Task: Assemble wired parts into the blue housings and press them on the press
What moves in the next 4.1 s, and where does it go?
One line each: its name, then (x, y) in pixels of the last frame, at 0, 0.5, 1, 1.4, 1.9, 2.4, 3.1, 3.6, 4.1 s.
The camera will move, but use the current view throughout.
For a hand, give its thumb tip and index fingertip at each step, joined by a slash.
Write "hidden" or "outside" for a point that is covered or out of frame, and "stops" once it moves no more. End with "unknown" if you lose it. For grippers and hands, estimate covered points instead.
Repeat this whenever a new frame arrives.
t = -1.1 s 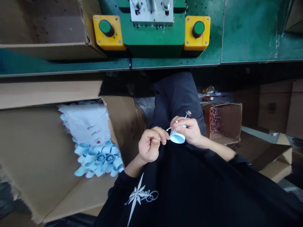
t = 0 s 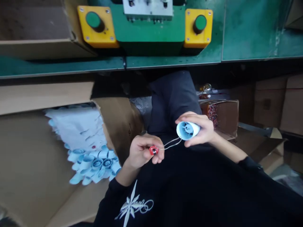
light blue plastic housing: (187, 131) (192, 130) (191, 131) (183, 133) (182, 134) (165, 122) hidden outside outside
small red part with wires: (154, 150) (171, 135) (168, 134) (176, 138) (181, 132) (173, 88) outside outside outside
left hand: (149, 155)/(161, 146) (168, 138)/(177, 132) (170, 139)/(173, 132) (182, 141)/(183, 133) (185, 132)/(180, 121) (175, 124)/(164, 93) (70, 31)/(83, 38) (70, 34)/(81, 41) (88, 16)/(103, 24)
right hand: (186, 152)/(183, 120) (180, 144)/(186, 125) (179, 143)/(185, 127) (175, 141)/(174, 129) (174, 137)/(174, 128) (169, 124)/(164, 117) unknown

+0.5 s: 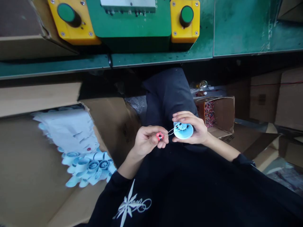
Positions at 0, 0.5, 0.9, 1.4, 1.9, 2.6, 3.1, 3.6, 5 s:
light blue plastic housing: (183, 130) (182, 131) (175, 132) (174, 134) (157, 120) hidden outside outside outside
small red part with wires: (160, 136) (160, 135) (168, 138) (173, 132) (160, 86) hidden outside outside hidden
left hand: (156, 140)/(167, 133) (161, 140)/(165, 132) (174, 141)/(174, 133) (178, 131)/(171, 120) (165, 125)/(153, 91) (45, 26)/(62, 34) (44, 29)/(59, 37) (60, 8)/(80, 18) unknown
right hand: (172, 145)/(177, 125) (172, 143)/(176, 127) (168, 140)/(166, 129) (167, 137)/(166, 128) (160, 124)/(153, 117) unknown

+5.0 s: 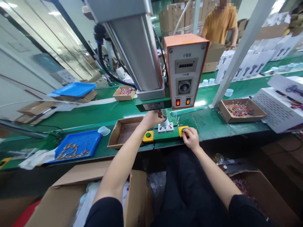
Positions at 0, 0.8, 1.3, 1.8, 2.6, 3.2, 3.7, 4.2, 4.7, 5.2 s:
light blue plastic housing: hidden hidden hidden hidden hidden hidden hidden (120, 214) (184, 205) (185, 192)
small red part with wires: hidden hidden hidden hidden hidden hidden hidden (115, 207) (172, 196) (164, 190)
left hand: (165, 119)/(163, 120) (164, 118)/(163, 120) (165, 118)/(164, 121) (150, 128)/(151, 130) (108, 208)/(112, 205) (109, 214)/(111, 209) outside/(113, 226) (109, 212)/(114, 210) (169, 199)/(171, 200) (163, 194)/(168, 190)
right hand: (184, 133)/(183, 132) (185, 132)/(183, 131) (184, 132)/(183, 131) (183, 133)/(182, 132) (174, 127)/(178, 114) unknown

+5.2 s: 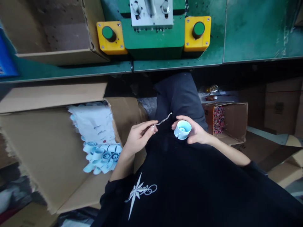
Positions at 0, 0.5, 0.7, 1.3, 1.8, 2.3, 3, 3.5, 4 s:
light blue plastic housing: (183, 130) (178, 129) (177, 130) (176, 131) (173, 132) (160, 119) outside outside outside
small red part with wires: (156, 125) (161, 137) (162, 137) (175, 131) hidden hidden outside outside hidden
left hand: (155, 128)/(160, 125) (163, 138)/(165, 136) (164, 138)/(167, 135) (176, 131)/(175, 130) (181, 133)/(176, 111) (170, 122)/(160, 91) (101, 38)/(93, 40) (95, 18)/(106, 29) (109, 16)/(119, 26)
right hand: (187, 140)/(175, 119) (174, 132)/(171, 122) (174, 133)/(171, 124) (172, 134)/(167, 124) (172, 133)/(167, 128) (164, 121)/(157, 115) outside (191, 14)/(196, 2) (202, 35)/(199, 38)

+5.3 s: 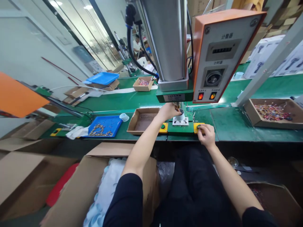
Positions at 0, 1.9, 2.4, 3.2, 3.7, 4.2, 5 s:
light blue plastic housing: hidden hidden hidden (133, 184) (179, 191) (182, 181) (183, 182)
small red part with wires: hidden hidden hidden hidden (160, 186) (170, 187) (176, 185)
left hand: (180, 113)/(178, 114) (135, 194)/(135, 192) (130, 200)/(131, 199) (128, 193)/(132, 193) (156, 177)/(158, 174) (170, 187)/(169, 185) (174, 187)/(177, 185)

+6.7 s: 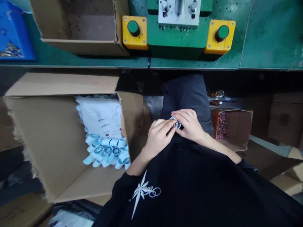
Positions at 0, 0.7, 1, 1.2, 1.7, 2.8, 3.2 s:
left hand: (176, 127)/(179, 123) (172, 128)/(177, 124) (175, 129)/(176, 125) (174, 128)/(177, 122) (178, 123)/(177, 120) (178, 121)/(173, 110) (172, 124)/(167, 106)

